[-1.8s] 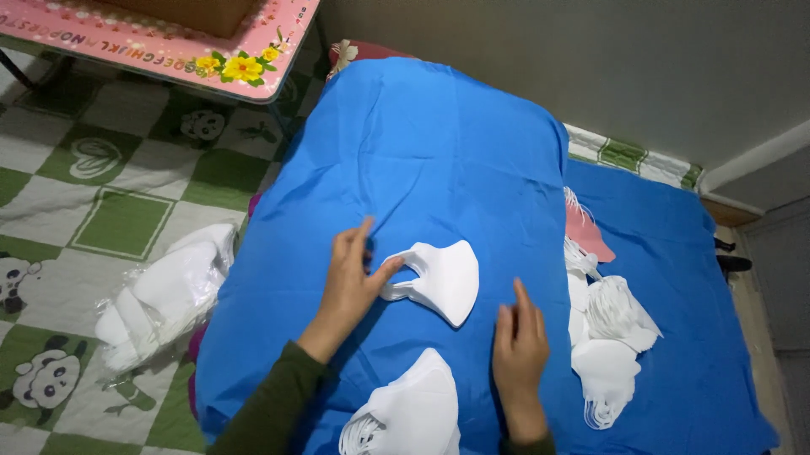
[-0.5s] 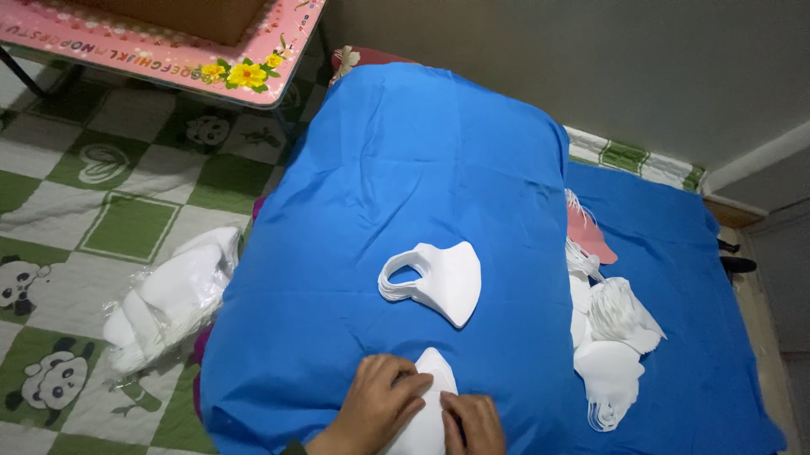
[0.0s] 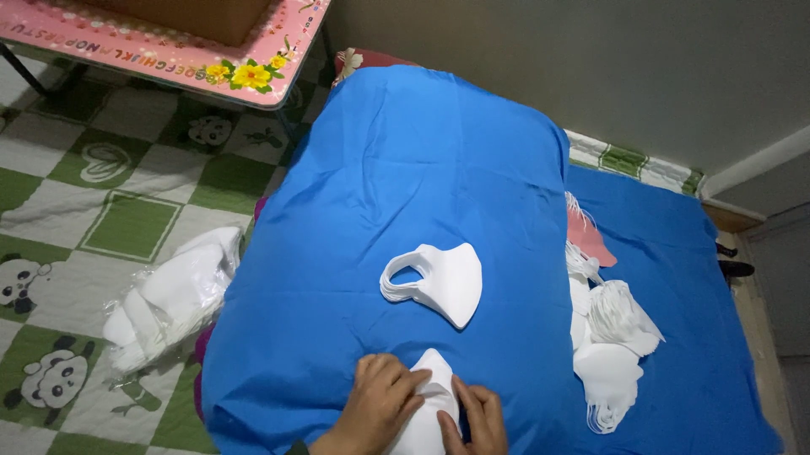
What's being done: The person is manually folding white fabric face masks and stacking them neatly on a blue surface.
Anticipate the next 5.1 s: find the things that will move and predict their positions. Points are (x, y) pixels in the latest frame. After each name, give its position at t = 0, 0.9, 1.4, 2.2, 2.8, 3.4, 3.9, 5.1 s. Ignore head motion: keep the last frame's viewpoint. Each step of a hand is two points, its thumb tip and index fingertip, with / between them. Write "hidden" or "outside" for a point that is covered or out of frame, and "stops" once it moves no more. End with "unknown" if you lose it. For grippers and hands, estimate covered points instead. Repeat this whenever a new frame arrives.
white face mask: (428, 402) (465, 382) (461, 285) (449, 280) (447, 282) (449, 275) stops
white face mask: hidden hidden (423, 405) (423, 405) (423, 405) (423, 405) (428, 401) (447, 334)
left hand: (425, 400)/(431, 376) (410, 379)/(422, 356) (408, 262)/(414, 248) (399, 266)/(408, 247) (402, 270)/(405, 254) (428, 415)/(429, 373) (421, 405)/(423, 387) (422, 326)/(420, 304)
right hand: (440, 417)/(453, 384) (508, 403)/(514, 379) (495, 299)/(503, 274) (478, 289)/(478, 270) (477, 293)/(474, 273) (462, 395)/(468, 369) (443, 417)/(454, 387) (473, 355)/(495, 317)

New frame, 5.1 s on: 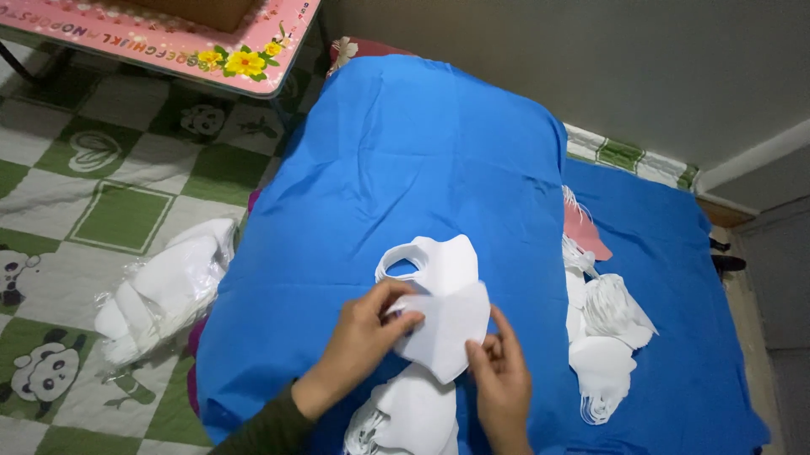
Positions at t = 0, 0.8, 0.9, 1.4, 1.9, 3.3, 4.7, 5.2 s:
white face mask: (445, 329) (450, 271) (448, 273) (443, 273) (447, 272) (447, 272) hidden hidden
white face mask: (418, 411) (418, 411) (418, 411) (418, 411) (418, 411) (427, 387) (447, 271) (442, 272)
left hand: (420, 320)/(418, 298) (398, 260)/(402, 236) (397, 260)/(404, 239) (397, 261)/(399, 246) (410, 385)/(408, 358) (422, 380)/(418, 353) (399, 255)/(410, 240) (395, 258)/(397, 235)
right hand: (471, 349)/(493, 311) (476, 279)/(489, 257) (474, 280)/(486, 257) (470, 281)/(475, 261) (467, 407)/(470, 384) (454, 412)/(474, 374) (476, 281)/(479, 259) (468, 285)/(468, 262)

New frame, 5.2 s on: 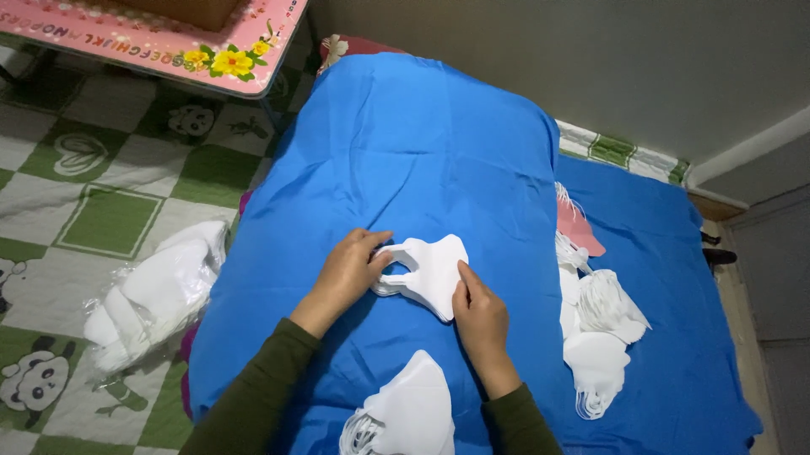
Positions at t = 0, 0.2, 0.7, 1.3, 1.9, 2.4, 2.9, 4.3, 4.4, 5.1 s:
white face mask: (415, 402) (415, 402) (415, 402) (415, 402) (415, 402) (415, 402) (421, 404) (422, 402) (423, 401) (460, 313)
left hand: (389, 259)/(391, 236) (427, 260)/(433, 225) (438, 302)/(411, 253) (434, 299)/(405, 241) (410, 333)/(393, 274) (413, 399)/(416, 385) (414, 392)/(414, 381) (417, 378)/(417, 371) (423, 389)/(416, 385) (394, 291)/(401, 269)
right hand: (463, 285)/(463, 262) (462, 285)/(462, 261) (454, 288)/(454, 265) (440, 287)/(454, 264) (468, 372)/(474, 345) (439, 418)/(445, 389) (434, 418)/(442, 389) (442, 411)/(449, 382) (442, 416)/(454, 382) (484, 335)/(511, 290)

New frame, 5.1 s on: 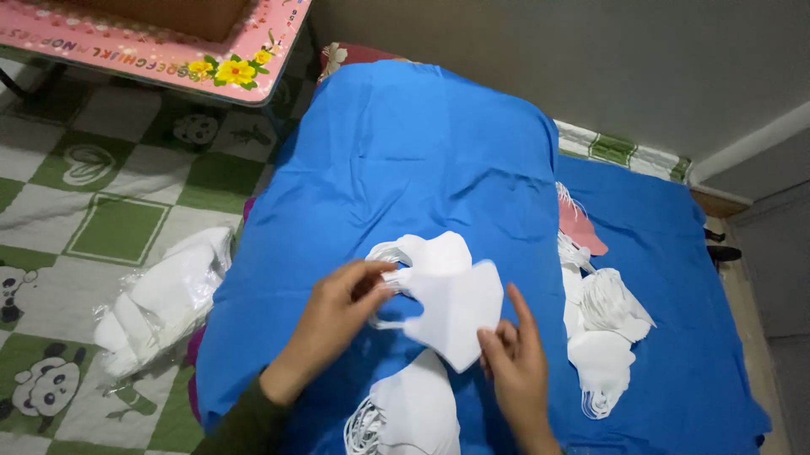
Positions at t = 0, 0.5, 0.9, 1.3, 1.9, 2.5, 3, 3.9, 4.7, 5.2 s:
white face mask: (456, 312) (439, 256) (438, 260) (438, 268) (443, 266) (443, 266) (443, 266) (443, 266) hidden hidden
white face mask: (418, 404) (418, 404) (418, 404) (418, 404) (418, 404) (418, 404) (426, 403) (444, 334) (438, 269) (433, 270)
left hand: (391, 292)/(398, 270) (389, 254)/(397, 227) (386, 255)/(394, 231) (385, 266)/(395, 242) (389, 275)/(365, 237) (419, 375)/(420, 368) (423, 377)/(423, 371) (387, 315)/(396, 293) (385, 261)/(394, 240) (382, 260)/(393, 245)
right hand: (483, 334)/(509, 289) (466, 267)/(478, 236) (465, 270)/(472, 242) (460, 278)/(467, 249) (464, 288)/(471, 263) (456, 377)/(461, 349) (449, 396)/(448, 391) (475, 350)/(483, 315) (464, 273)/(468, 252) (459, 277)/(456, 255)

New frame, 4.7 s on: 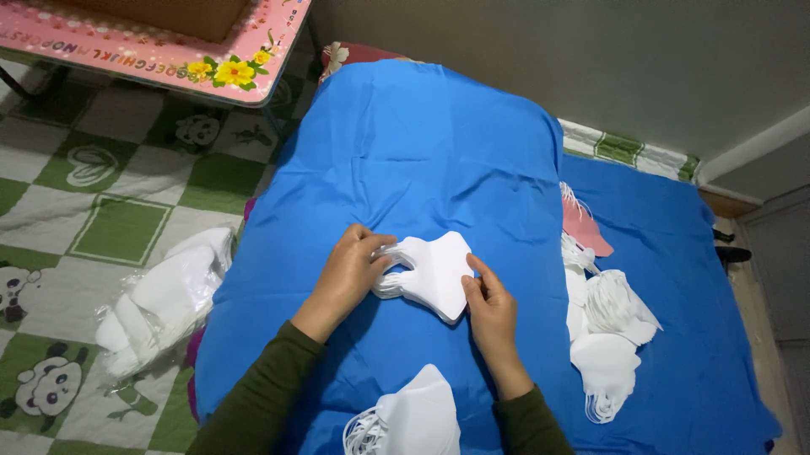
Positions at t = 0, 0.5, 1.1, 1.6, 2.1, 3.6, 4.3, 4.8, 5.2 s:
white face mask: (421, 412) (421, 412) (421, 412) (421, 412) (427, 413) (430, 410) (450, 268) (439, 273) (440, 274)
left hand: (386, 265)/(395, 243) (383, 263)/(394, 249) (383, 290)/(373, 262) (418, 390)/(424, 375) (418, 390)/(416, 383) (423, 414)/(414, 398) (397, 250)/(400, 236) (387, 264)/(397, 247) (386, 263)/(395, 246)
right hand: (466, 277)/(470, 255) (461, 281)/(458, 259) (475, 292)/(478, 268) (461, 384)/(460, 359) (450, 418)/(447, 390) (447, 436)/(447, 426) (478, 262)/(483, 240) (463, 270)/(459, 252) (464, 275)/(454, 256)

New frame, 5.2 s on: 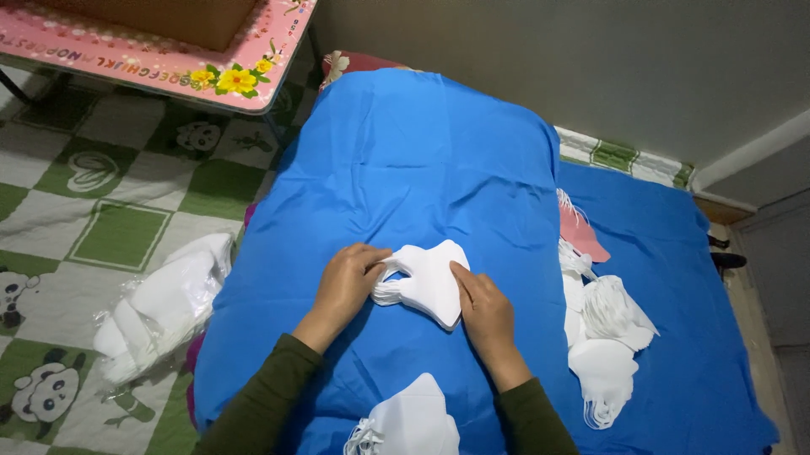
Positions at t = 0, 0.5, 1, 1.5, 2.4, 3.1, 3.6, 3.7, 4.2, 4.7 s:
white face mask: (414, 416) (414, 416) (414, 416) (420, 424) (460, 335) (442, 277) (439, 281) (439, 280) (443, 279) hidden
stack of white face masks: (429, 286) (429, 286) (429, 286) (429, 286) (429, 286) (429, 286) (429, 286) (429, 286) (431, 284) (444, 344)
left hand: (383, 269)/(392, 253) (405, 358)/(399, 336) (422, 397)/(422, 387) (426, 403)/(428, 400) (400, 293)/(411, 285) (393, 258)/(400, 243) (392, 269)/(393, 247) (400, 266)/(389, 240) (437, 274)/(418, 238) (438, 338)/(448, 320)
right hand: (460, 281)/(451, 262) (483, 344)/(485, 324) (446, 411)/(450, 387) (445, 424)/(436, 402) (494, 344)/(512, 307) (469, 278)/(476, 252) (467, 281)/(478, 259) (473, 279)/(493, 260) (443, 290)/(484, 251) (460, 372)/(493, 325)

